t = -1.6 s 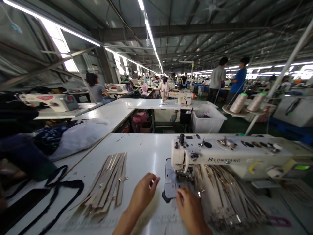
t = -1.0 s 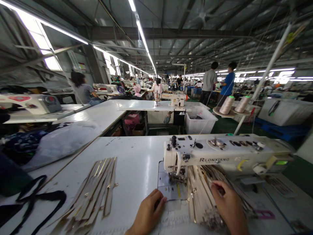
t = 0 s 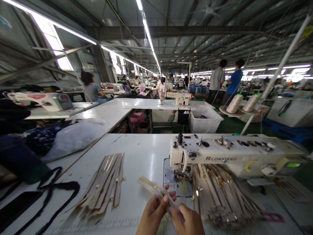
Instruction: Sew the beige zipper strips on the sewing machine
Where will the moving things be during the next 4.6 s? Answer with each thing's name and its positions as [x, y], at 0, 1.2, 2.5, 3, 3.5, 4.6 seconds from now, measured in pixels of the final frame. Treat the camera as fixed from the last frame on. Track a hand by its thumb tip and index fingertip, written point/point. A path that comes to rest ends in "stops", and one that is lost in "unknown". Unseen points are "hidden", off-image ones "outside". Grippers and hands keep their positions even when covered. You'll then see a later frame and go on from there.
beige zipper strip: [161, 195] [159, 192] [168, 182] [167, 181] [168, 177] [169, 177]
left hand: [167, 196]/[170, 187] [162, 173]/[161, 177] unknown

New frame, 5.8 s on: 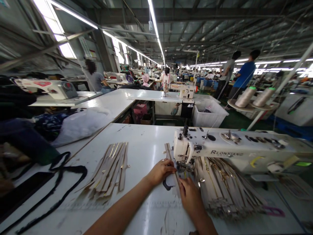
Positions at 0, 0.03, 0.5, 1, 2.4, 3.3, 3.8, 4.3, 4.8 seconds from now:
beige zipper strip: [174, 172] [174, 172] [174, 171] [176, 168] [176, 165] [178, 170] [177, 165] hidden hidden
left hand: [175, 171]/[177, 171] [175, 171]/[177, 171] [175, 167]/[177, 165] [178, 165]/[174, 168] [176, 172]/[177, 163] [177, 180]/[181, 179] [176, 176]/[180, 175] [175, 175]/[179, 164] [174, 176]/[178, 165]
right hand: [183, 183]/[177, 178] [183, 184]/[177, 179] [184, 180]/[178, 177] [182, 181]/[178, 173] [183, 182]/[178, 174] [183, 189]/[179, 188] [182, 179]/[178, 176] [181, 178]/[178, 170] [181, 179]/[176, 174]

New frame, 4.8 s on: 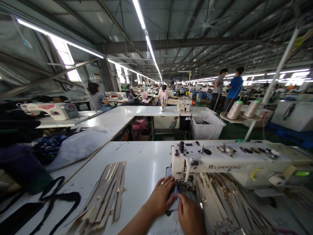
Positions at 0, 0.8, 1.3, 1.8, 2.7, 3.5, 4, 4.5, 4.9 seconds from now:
beige zipper strip: hidden hidden [162, 188] [168, 203] [182, 224] [183, 229] stops
left hand: [175, 197]/[178, 184] [174, 194]/[176, 181] [162, 221]/[162, 220] [167, 185]/[164, 179] [178, 193]/[181, 195] [179, 194]/[182, 193] [180, 196]/[183, 194] [179, 193]/[181, 194] [178, 191]/[181, 192]

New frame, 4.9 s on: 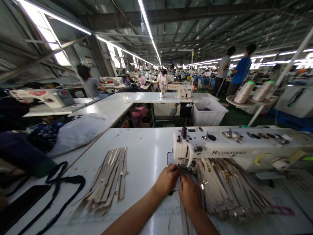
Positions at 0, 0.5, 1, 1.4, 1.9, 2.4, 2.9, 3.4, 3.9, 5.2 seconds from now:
beige zipper strip: [182, 205] [182, 207] [183, 210] [183, 213] [182, 209] [179, 195] [179, 190] [178, 190] [176, 196] [114, 175]
left hand: [179, 174]/[182, 174] [178, 174]/[181, 174] [179, 179]/[184, 178] [180, 181]/[183, 180] [178, 179]/[183, 178] [176, 176]/[180, 177] [175, 177]/[181, 175] [175, 177]/[180, 176] [173, 179]/[176, 178] [145, 163]/[144, 166]
right hand: [184, 180]/[181, 174] [183, 179]/[181, 173] [187, 194]/[183, 185] [187, 195]/[182, 190] [187, 189]/[182, 185] [184, 180]/[181, 174] [184, 181]/[181, 173] [183, 181]/[181, 174] [181, 184]/[177, 178] [184, 183]/[180, 181]

